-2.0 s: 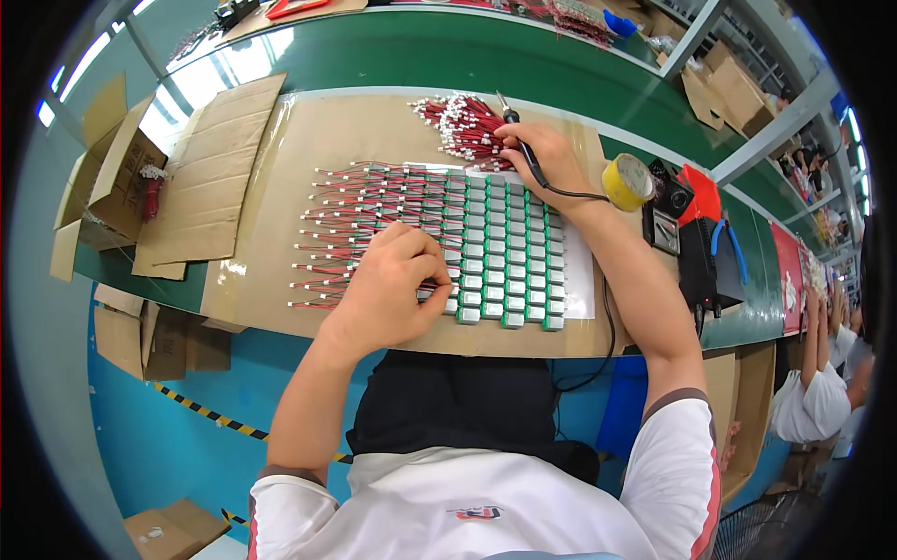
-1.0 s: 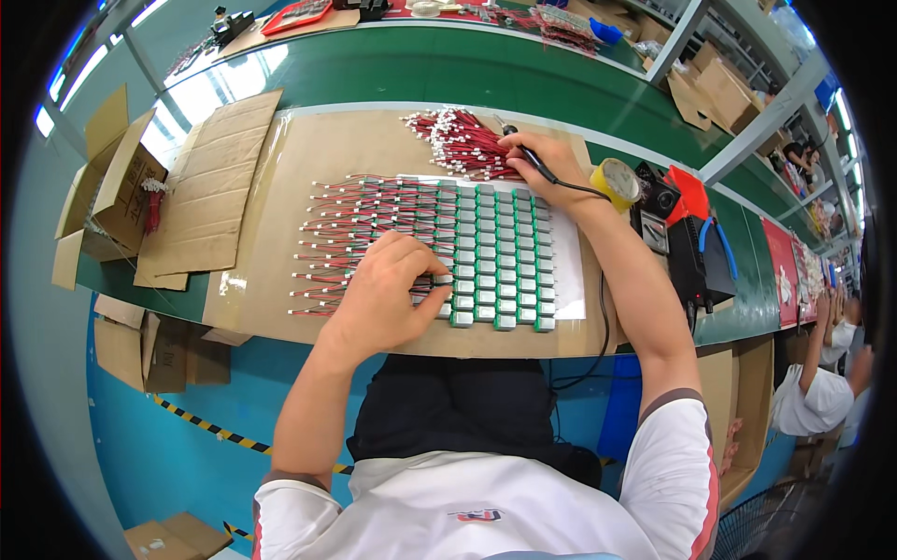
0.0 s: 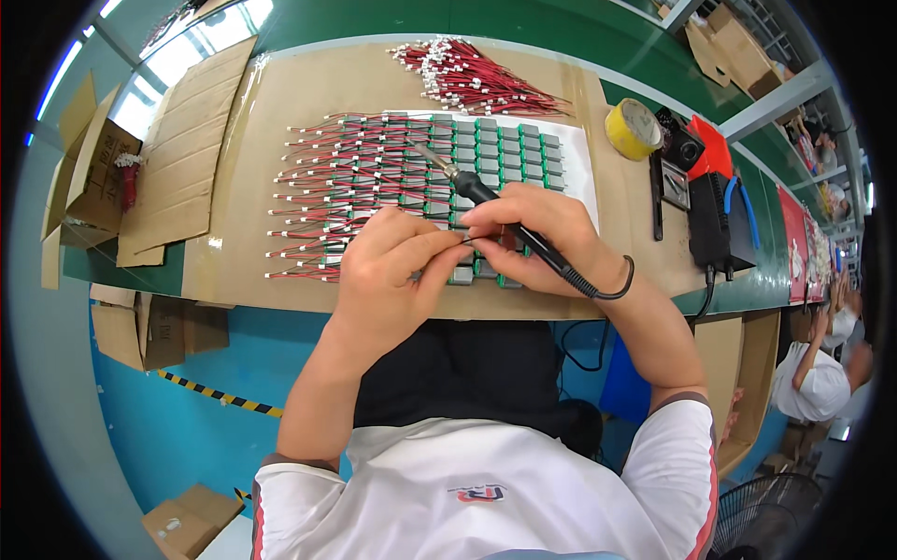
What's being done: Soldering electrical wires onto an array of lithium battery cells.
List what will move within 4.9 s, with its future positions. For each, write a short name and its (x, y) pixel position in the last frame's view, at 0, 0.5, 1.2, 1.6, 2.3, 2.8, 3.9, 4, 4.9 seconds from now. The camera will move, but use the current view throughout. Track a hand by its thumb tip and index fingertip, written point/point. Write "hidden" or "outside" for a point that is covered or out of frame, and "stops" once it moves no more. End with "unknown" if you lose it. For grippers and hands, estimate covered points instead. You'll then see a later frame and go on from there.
black soldering iron: (500, 213) (516, 192) (514, 209) (559, 234) (549, 269) stops
red and black wire with white connector: (467, 241) (458, 240) (458, 230) (410, 253) (413, 253) (413, 254) (413, 254) (413, 255) (417, 248)
left hand: (458, 253)/(453, 236) (450, 245)/(448, 233) (448, 243)/(451, 221) (428, 253)/(426, 246) (426, 255)/(426, 251) (427, 254)/(426, 251) (427, 254)/(426, 252) (426, 255)/(426, 252) (433, 260)/(430, 242)
right hand: (485, 239)/(471, 214) (489, 237)/(484, 192) (489, 244)/(481, 203) (555, 262)/(546, 208) (553, 279)/(542, 250) stops

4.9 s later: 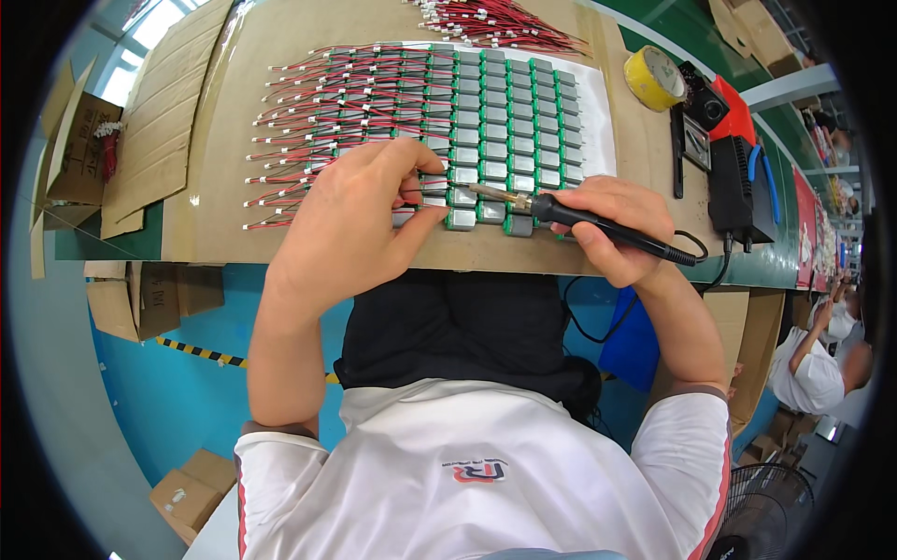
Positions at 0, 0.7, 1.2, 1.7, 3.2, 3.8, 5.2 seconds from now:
black soldering iron: (565, 214) (562, 226) (559, 229) (559, 229) (603, 68) (553, 42) (506, 171)
left hand: (430, 202)/(427, 182) (424, 206)/(416, 195) (423, 207)/(415, 196) (422, 207)/(415, 196) (417, 218)/(407, 211) (430, 217)/(420, 209) (449, 213)/(446, 186)
right hand: (570, 228)/(561, 195) (576, 237)/(560, 205) (575, 240)/(556, 209) (568, 241)/(555, 209) (581, 68)/(571, 48) (549, 50)/(541, 34) (484, 209)/(471, 179)

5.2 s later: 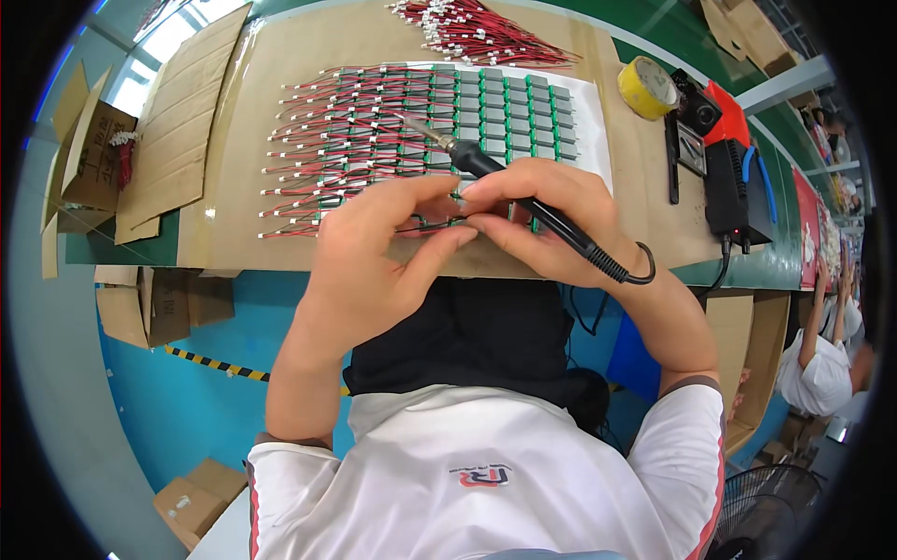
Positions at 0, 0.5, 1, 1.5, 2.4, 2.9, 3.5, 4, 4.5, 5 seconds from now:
black soldering iron: (505, 182) (512, 201) (557, 207) (560, 245) stops
red and black wire with white connector: (440, 224) (432, 237) (409, 235) (409, 232) (410, 231) hidden hidden (410, 232) (417, 235) (424, 235)
left hand: (452, 222)/(449, 197) (451, 237)/(447, 227) (422, 226)/(416, 226) stops
right hand: (485, 218)/(472, 190) (494, 232)/(483, 216) (549, 245)/(543, 184) (563, 258)/(552, 225) stops

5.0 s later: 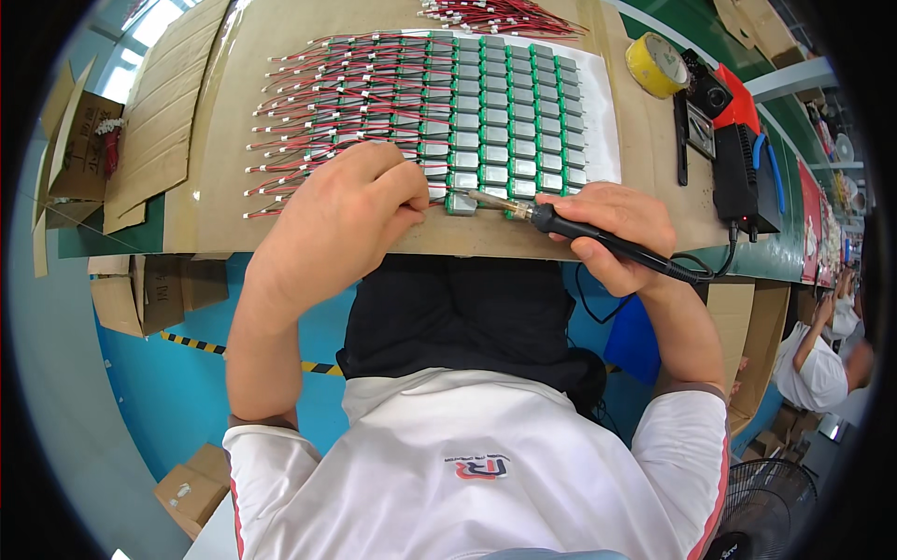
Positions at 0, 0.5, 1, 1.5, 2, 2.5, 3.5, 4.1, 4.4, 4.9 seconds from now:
black soldering iron: (565, 225) (567, 226) (566, 230) (562, 237) (560, 239) (560, 237) (565, 236) (568, 236) (585, 199) (625, 30)
red and black wire with white connector: (418, 211) (423, 207) (427, 212) (421, 212) (420, 215) (421, 213) (422, 211) (422, 210) (419, 207) (385, 208)
right hand: (569, 243)/(558, 204) (571, 242)/(561, 205) (571, 247)/(559, 210) (568, 254)/(556, 218) (566, 256)/(553, 220) (566, 255)/(554, 219) (569, 254)/(559, 217) (570, 254)/(559, 215) (585, 216)/(577, 176) (605, 31)/(600, 5)

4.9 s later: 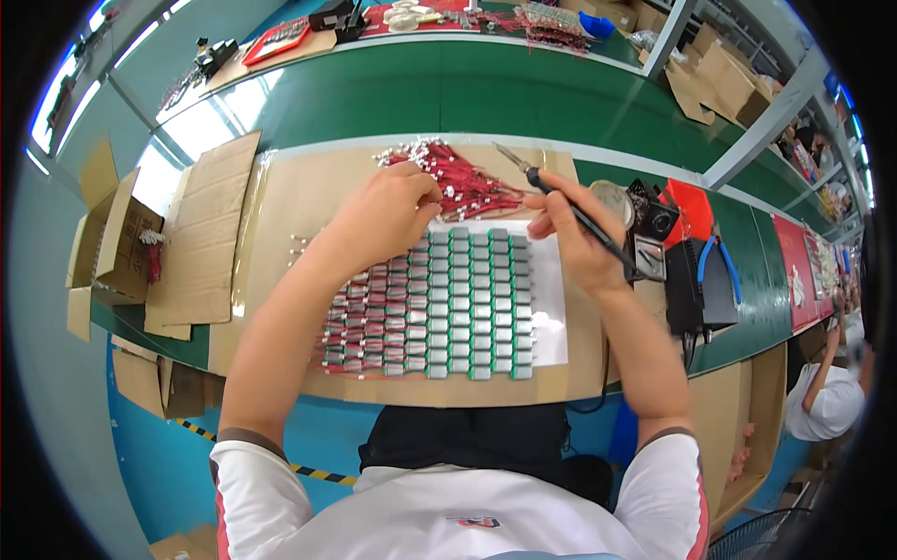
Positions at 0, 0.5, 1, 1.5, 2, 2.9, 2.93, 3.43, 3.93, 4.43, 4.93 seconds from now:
black soldering iron: (561, 199) (540, 210) (524, 200) (541, 224) (530, 235) (550, 242) (547, 242) (536, 250) stops
red and black wire with white connector: hidden hidden hidden (469, 227) (482, 250) (437, 222) (435, 223) (437, 227) stops
left hand: (432, 211)/(428, 201) (440, 191)/(438, 185) (403, 185)/(395, 187) (443, 252)/(441, 247) (480, 261)/(480, 250) (435, 224)/(428, 223) (434, 224)/(427, 222) (431, 229)/(426, 228) stops
right hand: (544, 206)/(540, 179) (522, 220)/(525, 194) (506, 213)/(509, 190) (497, 234)/(503, 212) (496, 255)/(502, 233) (544, 250)/(538, 213) (545, 252)/(537, 217) (530, 254)/(522, 232) stops

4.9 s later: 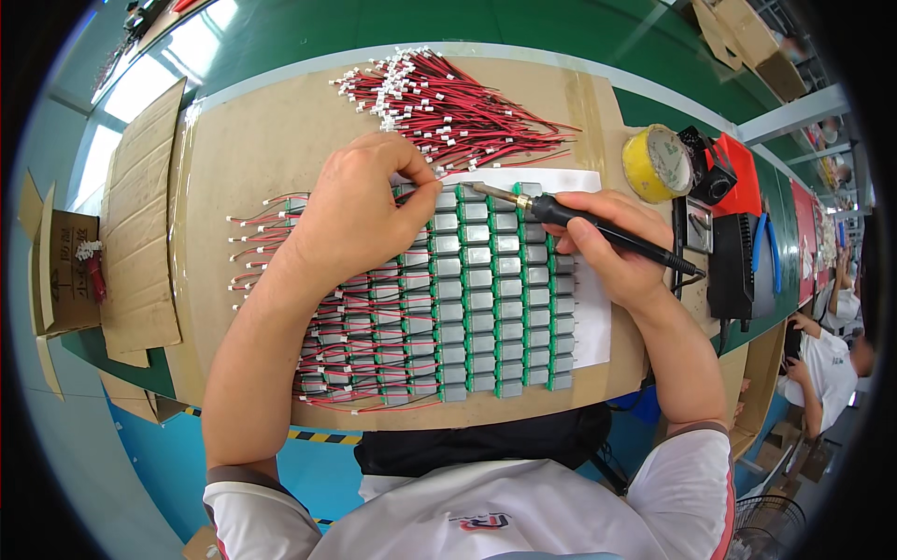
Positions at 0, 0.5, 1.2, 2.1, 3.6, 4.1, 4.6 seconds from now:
red and black wire with white connector: (436, 182) (436, 181) (436, 180) (431, 169) (412, 196) stops
left hand: (424, 186)/(415, 181) (424, 186)/(415, 181) (425, 187)/(415, 183) (427, 172)/(424, 164) (425, 197)/(417, 190) stops

